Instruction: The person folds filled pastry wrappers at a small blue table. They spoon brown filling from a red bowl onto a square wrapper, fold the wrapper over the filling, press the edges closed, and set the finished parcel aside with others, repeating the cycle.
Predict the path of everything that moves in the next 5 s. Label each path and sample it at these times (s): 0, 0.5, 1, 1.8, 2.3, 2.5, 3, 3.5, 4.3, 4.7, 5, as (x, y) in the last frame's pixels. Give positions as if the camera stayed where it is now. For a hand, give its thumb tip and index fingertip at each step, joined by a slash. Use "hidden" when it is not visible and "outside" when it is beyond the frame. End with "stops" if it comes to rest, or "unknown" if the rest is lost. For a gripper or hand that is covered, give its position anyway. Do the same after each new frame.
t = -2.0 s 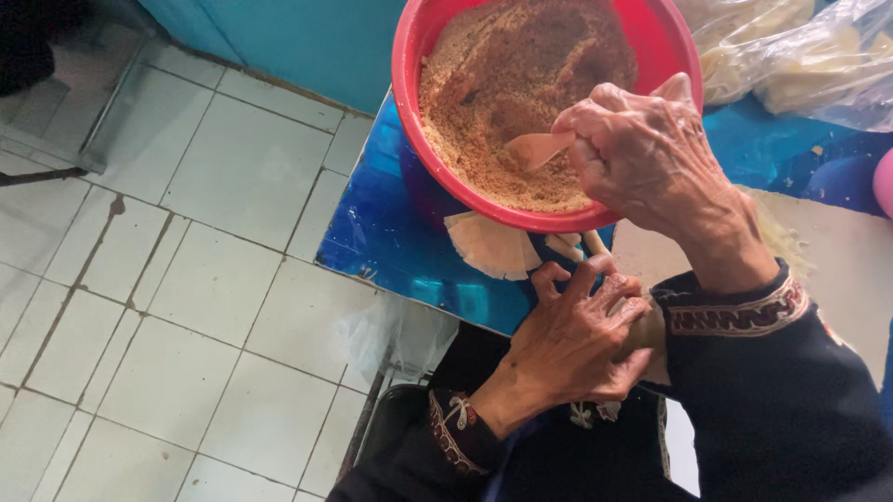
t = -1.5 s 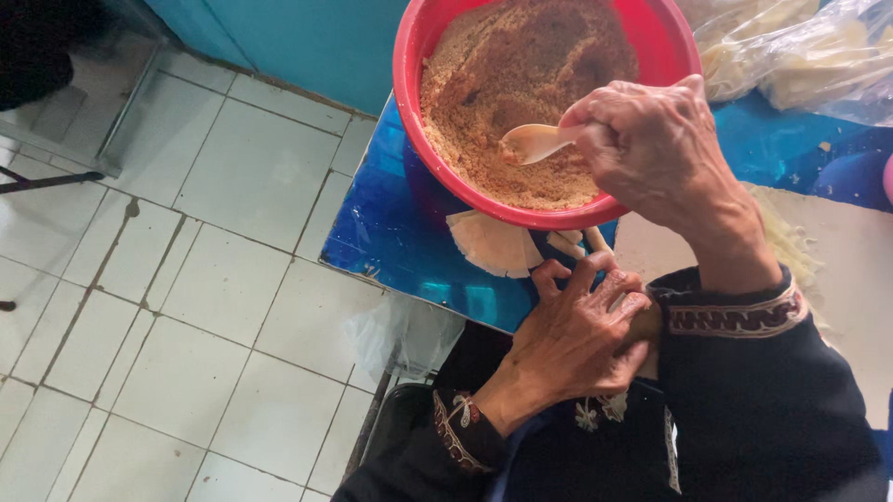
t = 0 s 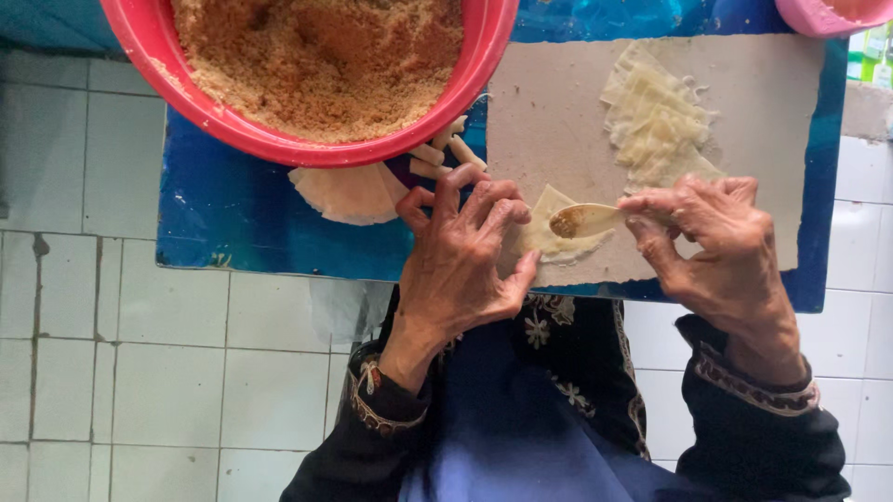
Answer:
white plastic spoon: (603, 218) (597, 223) (598, 229) (628, 157) (370, 71) stops
thin pastry wrapper: (561, 234) (561, 234) (561, 234) (561, 234) (561, 234) (561, 234) (552, 234) (553, 234) (553, 224) (552, 219) (546, 211)
left hand: (532, 260)/(521, 219) (530, 261)/(520, 220) (532, 258)/(520, 219) (530, 260)/(522, 213) (525, 256)/(516, 212) (522, 255)/(514, 218) (512, 257)/(510, 249) (534, 255)/(533, 246) (522, 254)/(545, 243) (545, 252)/(544, 241) (535, 240)/(543, 230)
right hand: (625, 224)/(624, 204) (630, 228)/(622, 217) (636, 238)/(626, 230) (676, 166)/(666, 157) (569, 159)/(566, 122) (609, 220)/(613, 207) (594, 243)/(605, 234) (574, 245)/(577, 232) (568, 264)/(567, 240) (572, 241)/(565, 226) (560, 234)/(556, 219)

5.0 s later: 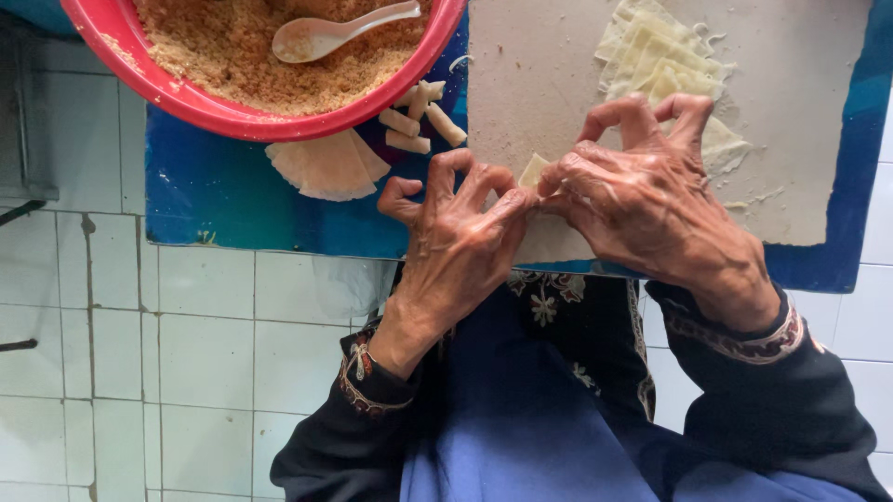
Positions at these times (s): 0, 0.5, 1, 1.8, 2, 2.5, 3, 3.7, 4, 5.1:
thin pastry wrapper: (536, 181) (537, 177) (538, 176) (539, 170) (539, 166) (538, 166) (524, 156) (525, 128) (478, 121) (423, 110)
thin pastry wrapper: (720, 144) (720, 144) (720, 144) (720, 144) (720, 144) (720, 144) (720, 144) (720, 144) (720, 144) (669, 153)
left hand: (524, 212)/(530, 201) (533, 211)/(535, 196) (530, 219)/(532, 193) (521, 202)/(529, 180) (520, 194)/(523, 172) (518, 199)/(529, 168) (488, 183)/(487, 113) (453, 162)/(415, 112) (425, 153)/(386, 128) (601, 203)/(631, 155)
right hand: (552, 206)/(546, 190) (562, 199)/(547, 182) (554, 205)/(549, 188) (551, 188)/(552, 175) (550, 187)/(548, 177) (563, 189)/(554, 172) (543, 183)/(542, 149) (545, 147)/(547, 116) (490, 130)/(489, 105) (678, 165)/(694, 155)

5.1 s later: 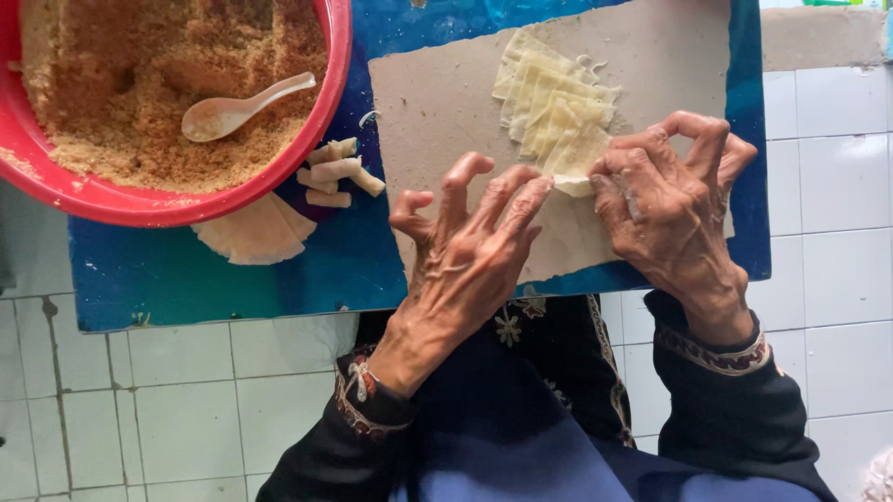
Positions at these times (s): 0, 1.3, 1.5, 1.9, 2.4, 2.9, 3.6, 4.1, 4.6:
white plastic spoon: (243, 109) (243, 109) (243, 109) (243, 109) (243, 109) (237, 95) (227, 35) (260, 60) (346, 80)
thin pastry wrapper: (578, 173) (678, 88) (705, 76) (512, 151) (479, 243) stops
left hand: (528, 226)/(542, 180) (552, 244)/(558, 191) (554, 243)/(569, 180) (485, 249)/(464, 164) (455, 269)/(451, 264) (468, 259)/(461, 215) (488, 279)/(461, 205) (480, 277)/(454, 208) (468, 272)/(439, 206)
right hand: (594, 180)/(605, 170) (721, 57)/(707, 54) (745, 45)/(731, 37) (526, 164)/(530, 153) (520, 253)/(514, 233) (295, 65)/(299, 59) (256, 28)/(243, 4) (271, 41)/(260, 28) (403, 45)/(376, 45)

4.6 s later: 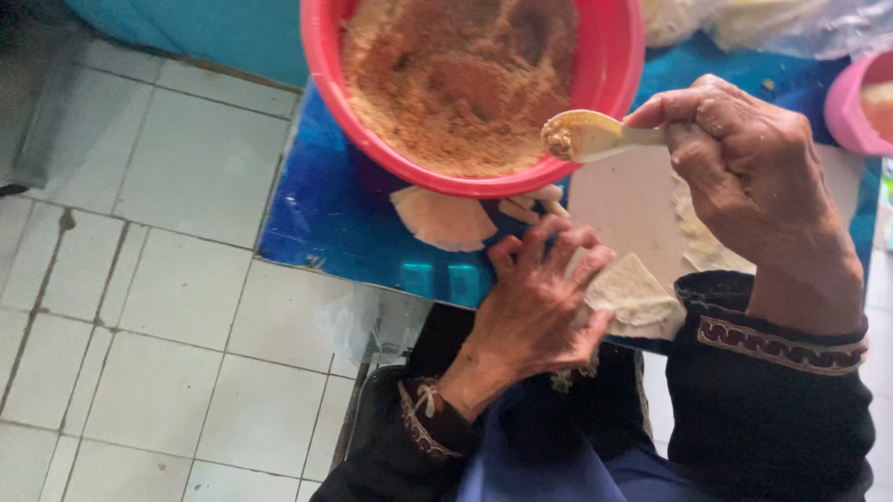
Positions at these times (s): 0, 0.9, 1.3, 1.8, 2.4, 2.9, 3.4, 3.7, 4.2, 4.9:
white plastic spoon: (604, 137) (653, 307) (663, 314) (709, 289) (534, 135) stops
thin pastry wrapper: (635, 297) (635, 297) (635, 297) (635, 297) (635, 297) (635, 297) (621, 299) stops
left hand: (603, 321)/(604, 256) (592, 322)/(592, 274) (592, 322)/(595, 277) (585, 323)/(600, 272) (594, 300)/(598, 249) (575, 315)/(587, 263) (577, 308)/(577, 291) (574, 303)/(575, 287) (577, 305)/(576, 286) (599, 304)/(604, 301)
right hand: (678, 130)/(646, 121) (686, 327)/(689, 313) (696, 334)/(700, 321) (750, 300)/(751, 299) (593, 260)/(564, 225) (731, 354)/(728, 329) (657, 314)/(669, 311) (646, 319)/(658, 308) (625, 328)/(648, 307) (624, 322)/(640, 312)

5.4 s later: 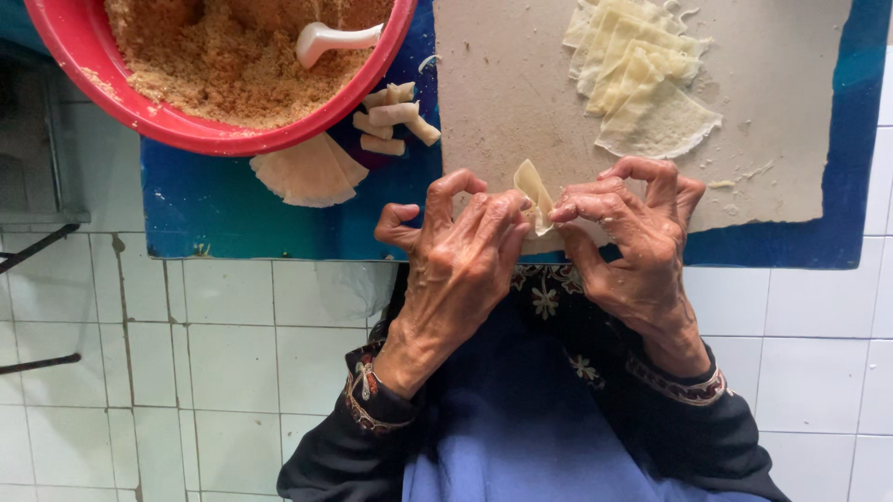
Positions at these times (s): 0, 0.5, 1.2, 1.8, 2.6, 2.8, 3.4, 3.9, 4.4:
thin pastry wrapper: (533, 198) (534, 195) (538, 187) (538, 180) (534, 177) (532, 175) (535, 171) stops
left hand: (519, 222)/(522, 207) (513, 230)/(518, 227) (515, 223)/(521, 211) (524, 217)/(531, 200) (525, 218)/(526, 197) (518, 208)/(520, 197) (521, 201)/(524, 181) (512, 202)/(520, 181) (496, 192)/(520, 168)
right hand: (561, 228)/(559, 214) (550, 237)/(554, 214) (539, 235)/(540, 216) (560, 211)/(546, 195) (541, 213)/(534, 192) (550, 206)/(547, 186) (543, 197)/(535, 181) (546, 189)/(544, 179) (551, 183)/(549, 165)

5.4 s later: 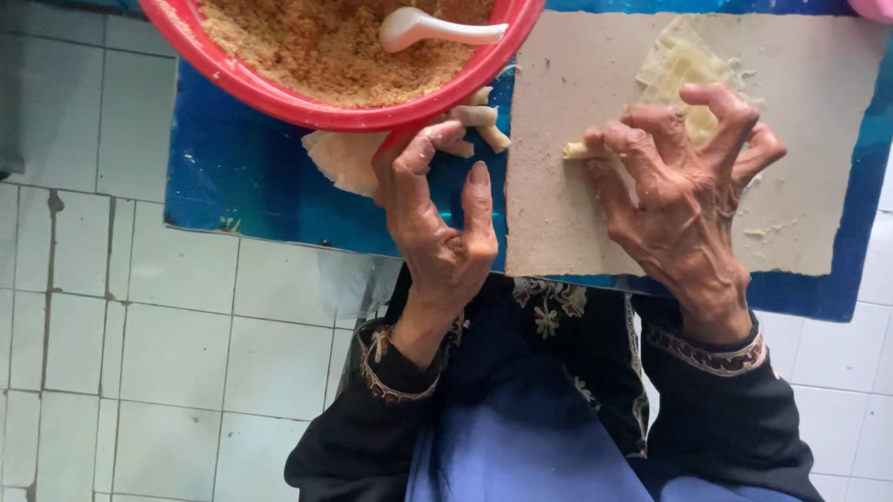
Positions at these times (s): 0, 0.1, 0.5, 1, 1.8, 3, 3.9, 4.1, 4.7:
white plastic spoon: (435, 29) (435, 29) (435, 29) (435, 29) (435, 29) (435, 29) (418, 4) (419, 0) (378, 1)
thin pastry wrapper: (576, 151) (576, 146) (509, 110) (514, 101) stops
thin pastry wrapper: (736, 161) (736, 161) (736, 161) (687, 170) (765, 89) (593, 212) (587, 220) (591, 216) (567, 226)
left hand: (483, 167)/(448, 129) (477, 167)/(443, 130) (467, 170)/(439, 137) (541, 196)/(554, 150) (630, 175)/(701, 123) (549, 239)/(554, 234) (573, 270)/(574, 206) (575, 271)/(575, 203) (572, 265)/(567, 208)
right hand: (593, 165)/(603, 138) (588, 152)/(597, 139) (539, 158)/(551, 129) (694, 199)/(699, 187) (809, 79)/(794, 80) (606, 252)/(600, 231) (462, 10)/outside (467, 2)/outside outside

